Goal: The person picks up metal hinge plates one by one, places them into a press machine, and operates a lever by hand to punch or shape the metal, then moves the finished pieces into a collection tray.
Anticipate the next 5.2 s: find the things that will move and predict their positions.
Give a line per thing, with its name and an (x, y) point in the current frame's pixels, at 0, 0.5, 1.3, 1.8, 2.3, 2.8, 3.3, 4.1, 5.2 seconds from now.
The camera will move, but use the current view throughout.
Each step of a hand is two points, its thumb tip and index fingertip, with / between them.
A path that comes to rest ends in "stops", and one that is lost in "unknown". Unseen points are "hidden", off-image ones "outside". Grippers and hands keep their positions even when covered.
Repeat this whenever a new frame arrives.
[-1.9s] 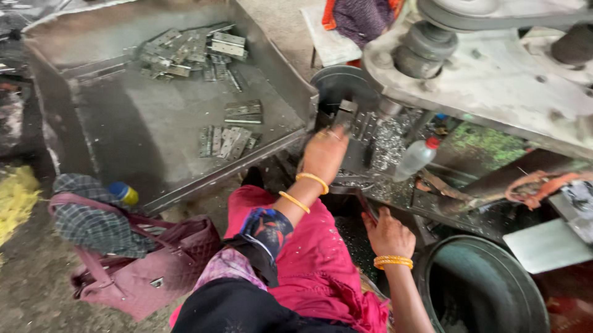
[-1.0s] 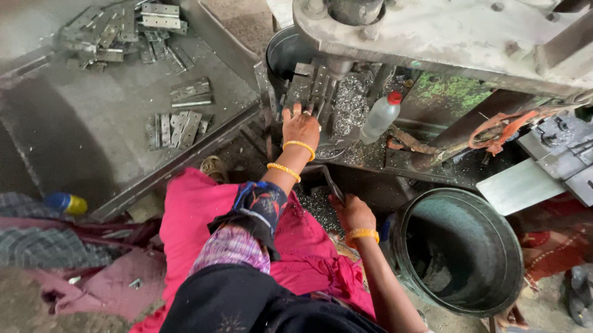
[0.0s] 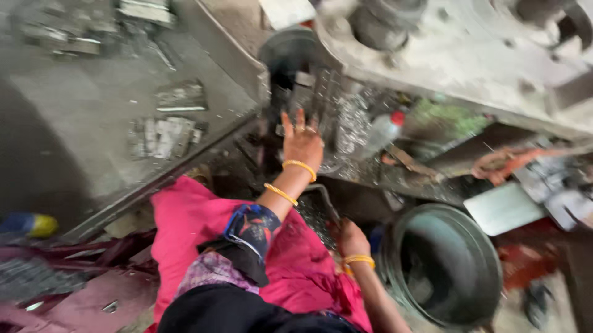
bent metal press lever: (330, 206) (330, 200) (335, 190) (336, 180) (326, 200) (328, 196) (330, 195) (326, 206) (326, 193)
steel hinge plate: (310, 118) (313, 106) (312, 154) (307, 127) (311, 123) (311, 118) (311, 110) (303, 105) hidden
steel hinge plate: (182, 138) (182, 138) (182, 138) (182, 138) (182, 138) (182, 138) (182, 138) (182, 138) (293, 136)
left hand: (312, 135)/(313, 119) (318, 131)/(320, 120) (309, 163)/(314, 155) (313, 148)/(309, 135) (312, 134)/(316, 118) (310, 139)/(315, 121) (310, 132)/(311, 119) (309, 133)/(311, 123) (293, 127)/(288, 117)
right hand: (331, 226)/(337, 227) (332, 216)/(345, 216) (348, 177)/(363, 172) (341, 182)/(357, 179) (337, 205)/(340, 216) (341, 205)/(344, 222) (345, 198)/(353, 215) (333, 215)/(343, 219) (343, 183)/(352, 182)

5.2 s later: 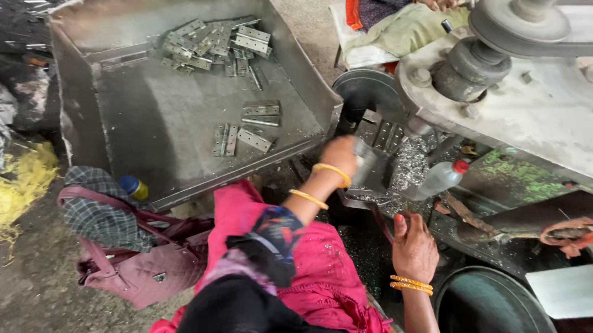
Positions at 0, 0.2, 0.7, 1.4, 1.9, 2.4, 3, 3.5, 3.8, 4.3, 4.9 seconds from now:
bent metal press lever: (381, 222) (386, 232) (383, 233) (381, 228) (382, 228) (378, 227) (381, 228) (381, 231) (382, 230) (386, 225) (373, 240)
steel hinge plate: (362, 162) (377, 157) (372, 166) (370, 166) (373, 165) (373, 163) (376, 164) (373, 165) (373, 162) (383, 162) (381, 158)
left hand: (358, 156)/(355, 146) (378, 173)/(376, 170) (370, 188)/(367, 181) (366, 191)/(367, 178) (369, 188)/(368, 177) (370, 187)/(368, 176) (370, 188)/(369, 179) (371, 189)/(368, 178) (373, 186)/(368, 176) (378, 181)/(373, 183) (370, 177)/(368, 175)
right hand: (400, 216)/(409, 217) (404, 217)/(408, 217) (397, 219)/(402, 221) (382, 237)/(398, 228) (381, 239)/(398, 227) (380, 241)/(394, 237) (382, 242)/(396, 241) (379, 241)/(397, 238) (380, 240)/(396, 238) (383, 236)/(393, 239) (371, 257)/(380, 259)

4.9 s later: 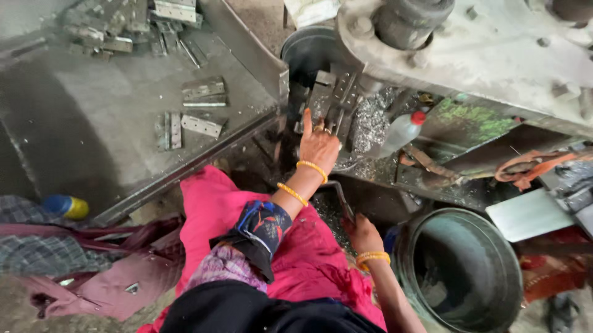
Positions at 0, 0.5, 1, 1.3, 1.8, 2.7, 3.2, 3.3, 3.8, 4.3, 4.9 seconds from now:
bent metal press lever: (344, 203) (341, 198) (343, 196) (341, 205) (340, 190) (346, 184) (340, 201) (341, 197) (337, 202) (342, 195) (336, 206)
steel hinge plate: (334, 121) (329, 117) (330, 101) (326, 101) (332, 105) (324, 133) (329, 122) (329, 119) (326, 126) (331, 107) (331, 97)
left hand: (330, 143)/(328, 141) (329, 132)/(329, 122) (331, 124)/(330, 118) (330, 121)/(328, 111) (337, 143)/(338, 131) (325, 155)/(325, 142) (326, 138)/(330, 122) (324, 142)/(327, 129) (326, 141)/(330, 122) (329, 127)/(330, 114) (331, 121)/(330, 110)
right hand: (344, 220)/(353, 220) (348, 214)/(358, 214) (348, 213)/(359, 215) (343, 221)/(352, 220) (352, 182)/(365, 176) (349, 186)/(363, 181) (344, 215)/(356, 223) (347, 208)/(352, 213) (353, 209)/(357, 227) (355, 199)/(358, 211) (343, 216)/(347, 225)

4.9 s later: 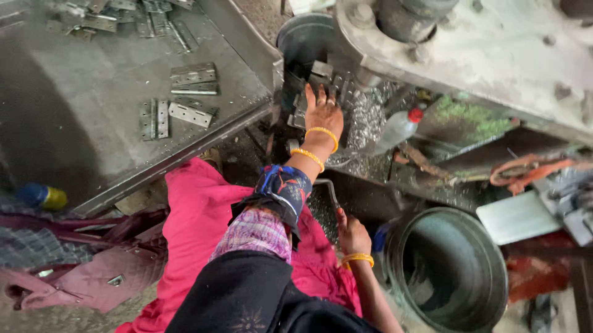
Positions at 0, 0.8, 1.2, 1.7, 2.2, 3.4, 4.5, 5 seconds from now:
bent metal press lever: (335, 203) (349, 186) (351, 186) (351, 180) (343, 197) (338, 202) (347, 198) (343, 194)
steel hinge plate: (193, 74) (218, 83) (228, 86) (328, 128) (336, 119) (335, 104) (342, 98) (335, 118)
left hand: (336, 116)/(335, 105) (229, 93)/(211, 85) (216, 88)/(217, 88) (330, 146)/(330, 133) (333, 135)/(337, 118) (332, 122)/(336, 109) (349, 136)/(344, 134) (331, 137)/(330, 129)
right hand: (342, 213)/(345, 222) (372, 172)/(378, 172) (369, 171)/(377, 172) (364, 166)/(371, 174) (346, 208)/(352, 220) (342, 210)/(346, 220) (365, 183)/(367, 182) (357, 194)/(359, 198)

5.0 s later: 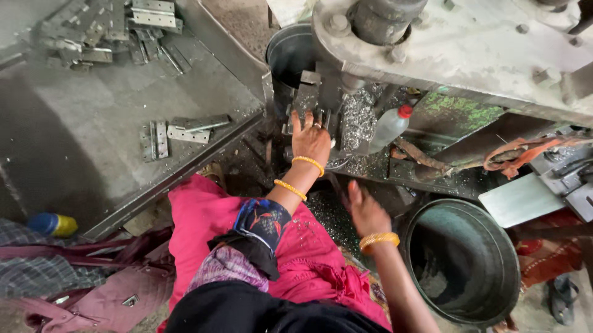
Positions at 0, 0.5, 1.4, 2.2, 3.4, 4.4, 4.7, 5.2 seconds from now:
bent metal press lever: (339, 191) (336, 202) (339, 201) (357, 208) (339, 202) (343, 188) (340, 193) (343, 194)
steel hinge plate: (322, 117) (324, 111) (327, 98) hidden hidden hidden hidden hidden
steel hinge plate: (207, 122) (207, 122) (207, 122) (289, 135) (322, 117) (322, 108) (323, 108) (318, 118)
left hand: (322, 136)/(320, 129) (326, 130)/(325, 115) (325, 121)/(325, 110) (295, 144)/(294, 135) (326, 139)/(323, 131) (319, 129)/(321, 120) (321, 126)/(325, 115) (320, 147)/(322, 128)
right hand: (353, 189)/(356, 194) (341, 209)/(346, 225) (347, 213)/(348, 233) (306, 167)/(322, 150) (346, 207)/(348, 220) (359, 184)/(367, 205) (356, 197)/(364, 214) (366, 183)/(365, 185)

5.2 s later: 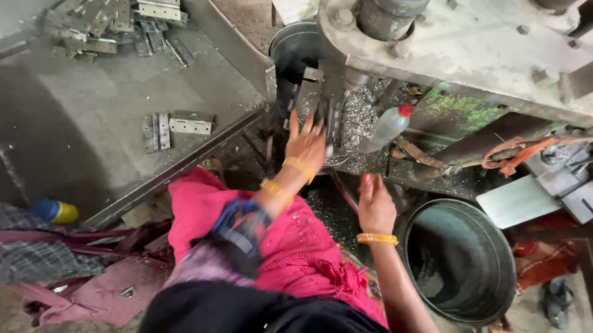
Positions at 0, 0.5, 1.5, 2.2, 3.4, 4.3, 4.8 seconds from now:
steel hinge plate: (321, 115) (332, 96) (325, 111) (325, 115) (321, 99) (322, 96) hidden
steel hinge plate: (194, 116) (194, 116) (194, 116) (194, 116) (194, 116) (194, 116) (210, 111)
left hand: (322, 144)/(324, 125) (338, 133)/(335, 137) (325, 134)/(320, 130) (325, 137)/(320, 136) (320, 126)/(319, 116) (324, 118)/(321, 107) (235, 124)/(235, 127)
right hand: (368, 180)/(366, 182) (368, 170)/(373, 172) (345, 195)/(354, 208) (355, 189)/(364, 211) (353, 188)/(362, 205) (346, 193)/(358, 207) (365, 177)/(371, 170)

